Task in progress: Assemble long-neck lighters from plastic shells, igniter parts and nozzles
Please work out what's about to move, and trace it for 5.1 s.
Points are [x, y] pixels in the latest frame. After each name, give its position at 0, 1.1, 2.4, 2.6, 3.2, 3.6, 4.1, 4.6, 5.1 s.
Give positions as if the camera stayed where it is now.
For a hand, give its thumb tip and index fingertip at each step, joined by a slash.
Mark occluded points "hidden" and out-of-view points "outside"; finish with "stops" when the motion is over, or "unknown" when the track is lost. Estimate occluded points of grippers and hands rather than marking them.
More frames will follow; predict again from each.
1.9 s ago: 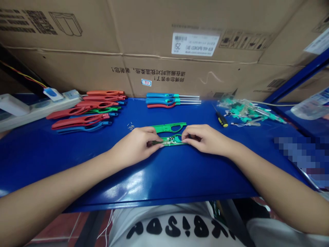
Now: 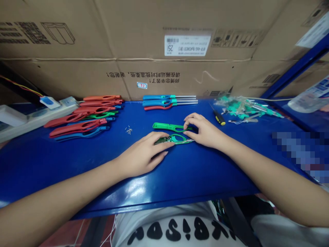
green lighter body with igniter and metal nozzle: [174, 140] [172, 142] [170, 143] [170, 143] [170, 143] [170, 141] [170, 136] [169, 133] [167, 141]
green shell cover half: [171, 127] [170, 133] [168, 140] [168, 140] [168, 140] [169, 139] [168, 134] [167, 130] [166, 139]
teal nozzle collar: hidden hidden [217, 134] [217, 134] [216, 133] [222, 136] [222, 130] [222, 124] [220, 125]
left hand: [165, 153]/[176, 145] [161, 141]/[167, 131] [164, 147]/[166, 138] [163, 146]/[166, 138] [161, 147]/[165, 139] [162, 145]/[165, 140] [162, 141]/[164, 135] [159, 138]/[161, 130] [164, 147]/[160, 144]
right hand: [185, 132]/[185, 131] [182, 128]/[177, 126] [177, 144]/[174, 136] [177, 143]/[174, 135] [177, 144]/[175, 136] [178, 143]/[178, 139] [179, 136]/[180, 132] [182, 133]/[183, 131] [179, 141]/[176, 135]

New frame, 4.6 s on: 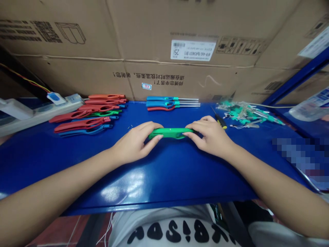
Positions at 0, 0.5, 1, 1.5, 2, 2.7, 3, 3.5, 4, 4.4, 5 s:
green lighter body with igniter and metal nozzle: [171, 134] [170, 142] [169, 144] [166, 137] [164, 134] [167, 145] [168, 148] [168, 148] [165, 140] [165, 145] [166, 147]
green shell cover half: [170, 131] [169, 140] [168, 142] [165, 135] [163, 132] [167, 143] [167, 146] [167, 146] [164, 138] [165, 146] [165, 145]
teal nozzle collar: [225, 128] [223, 128] [227, 134] [209, 129] [198, 126] [182, 142] [181, 146] [182, 147] [183, 140] [182, 144] [182, 148]
left hand: [161, 138]/[163, 131] [166, 148]/[162, 145] [169, 150]/[171, 142] [162, 141]/[164, 137] [160, 139]/[162, 134] [163, 149]/[165, 143] [163, 153]/[164, 147] [163, 151]/[165, 146] [165, 141]/[165, 143] [166, 141]/[165, 150] [164, 149]/[168, 147]
right hand: [184, 135]/[185, 133] [182, 142]/[178, 137] [180, 144]/[179, 143] [190, 137]/[188, 122] [198, 127]/[198, 127] [182, 143]/[180, 142] [182, 147]/[179, 148] [180, 148]/[178, 150] [181, 143]/[179, 142] [184, 146]/[180, 147] [181, 150]/[179, 152]

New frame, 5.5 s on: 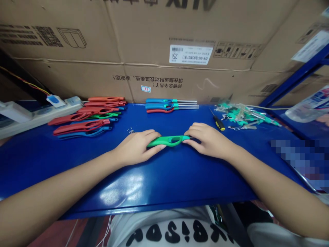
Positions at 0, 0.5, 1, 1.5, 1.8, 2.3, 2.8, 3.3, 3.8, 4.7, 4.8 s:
green lighter body with igniter and metal nozzle: [168, 142] [169, 144] [172, 141] [178, 143] [175, 145] [174, 146] [177, 144] [175, 143] [177, 143] [171, 144] [169, 144]
green shell cover half: [167, 140] [168, 143] [171, 139] [177, 141] [174, 143] [172, 144] [177, 142] [175, 141] [176, 141] [170, 142] [169, 142]
teal nozzle collar: [186, 138] [188, 140] [191, 137] [196, 138] hidden hidden hidden hidden hidden hidden hidden
black and yellow screwdriver: [220, 123] [220, 123] [215, 118] [210, 103] [160, 119] [157, 116] [190, 113] [186, 118] [186, 119] [167, 131] [166, 133]
small metal screw: hidden hidden hidden hidden hidden [134, 123] [166, 137] [162, 140] [163, 142] [164, 155] [164, 154]
left hand: [164, 147]/[162, 141] [166, 150]/[160, 144] [160, 146]/[163, 138] [164, 150]/[169, 142] [165, 151]/[169, 144] [165, 151]/[170, 143] [167, 147]/[168, 136] [165, 143]/[164, 145] [165, 145]/[165, 145] [169, 157]/[168, 157] [169, 158]/[168, 158]
right hand: [184, 141]/[184, 140] [185, 143]/[190, 145] [204, 120]/[211, 117] [202, 107]/[201, 102] [157, 118]/[158, 119] [159, 114]/[161, 114] [193, 101]/[190, 111] [190, 103]/[187, 114] [188, 105]/[187, 114] [173, 142]/[168, 113] [172, 144]/[166, 113]

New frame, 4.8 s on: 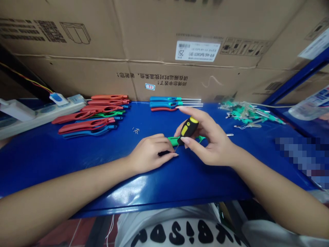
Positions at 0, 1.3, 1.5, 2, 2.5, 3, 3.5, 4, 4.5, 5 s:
green lighter body with igniter and metal nozzle: [177, 142] [182, 142] [183, 143] [182, 143] [184, 146] [187, 149] stops
green shell cover half: [176, 140] [182, 140] [182, 141] [181, 142] [183, 144] [187, 147] stops
black and yellow screwdriver: [188, 130] [196, 116] [194, 118] [188, 122] [188, 119] [188, 122] [200, 126] [190, 122] [193, 126] [192, 125]
small metal screw: [174, 152] [172, 140] [172, 141] [173, 143] [174, 145] [179, 147] hidden hidden hidden hidden
left hand: [177, 156]/[176, 156] [174, 149]/[176, 134] [172, 148]/[176, 136] [174, 149]/[174, 142] [176, 153]/[176, 146] [178, 158]/[178, 149] stops
right hand: [184, 141]/[179, 111] [185, 131]/[199, 96] [184, 131]/[195, 98] [181, 139]/[186, 104] [181, 135]/[185, 100] [185, 129]/[181, 105] [184, 132]/[187, 112] [191, 125]/[184, 102] [191, 127]/[183, 108] [190, 127]/[184, 106]

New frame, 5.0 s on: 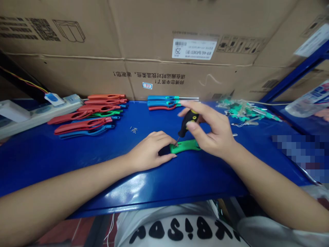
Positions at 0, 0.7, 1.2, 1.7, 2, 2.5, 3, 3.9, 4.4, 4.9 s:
black and yellow screwdriver: [188, 123] [189, 122] [187, 125] [191, 126] [194, 126] [185, 126] [188, 124] [186, 128] [182, 131] [192, 128]
right hand: [186, 126]/[180, 105] [187, 127]/[181, 103] [186, 128]/[177, 111] [187, 128]/[177, 112] [184, 129]/[179, 115] [192, 126]/[175, 112] [187, 123]/[179, 112] [190, 126]/[176, 113] [184, 133]/[172, 119] [186, 130]/[178, 119]

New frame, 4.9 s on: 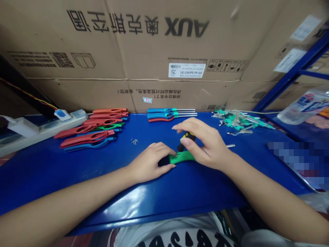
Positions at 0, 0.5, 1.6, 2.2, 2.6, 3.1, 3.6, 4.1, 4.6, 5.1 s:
green lighter body with igniter and metal nozzle: [184, 157] [180, 153] [162, 123] stops
green shell cover half: [183, 156] [179, 151] [162, 122] stops
teal nozzle collar: hidden [201, 148] [177, 121] stops
black and yellow screwdriver: [186, 140] [211, 116] [211, 126] [211, 125] [217, 122] [227, 127] stops
red shell cover half: hidden hidden hidden hidden [111, 116] [169, 137] [185, 143] [186, 139] [193, 129] [189, 152]
red shell base half: hidden hidden hidden hidden hidden [170, 141] [185, 146] [186, 141] stops
left hand: [175, 166]/[176, 158] [165, 159]/[171, 148] [152, 127]/[153, 123] [118, 117]/[113, 118] [117, 115]/[115, 116] [175, 146]/[172, 146] [181, 150]/[183, 138] [179, 147]/[182, 138] [176, 146]/[180, 142] [183, 150]/[182, 144]
right hand: [181, 142]/[174, 132] [199, 116]/[203, 116] [208, 130]/[206, 126] [207, 127]/[206, 121] [216, 125]/[212, 122] [192, 144]/[187, 137] [199, 151]/[199, 152] [199, 142]/[202, 143] [202, 134]/[204, 137] [197, 147]/[207, 149]

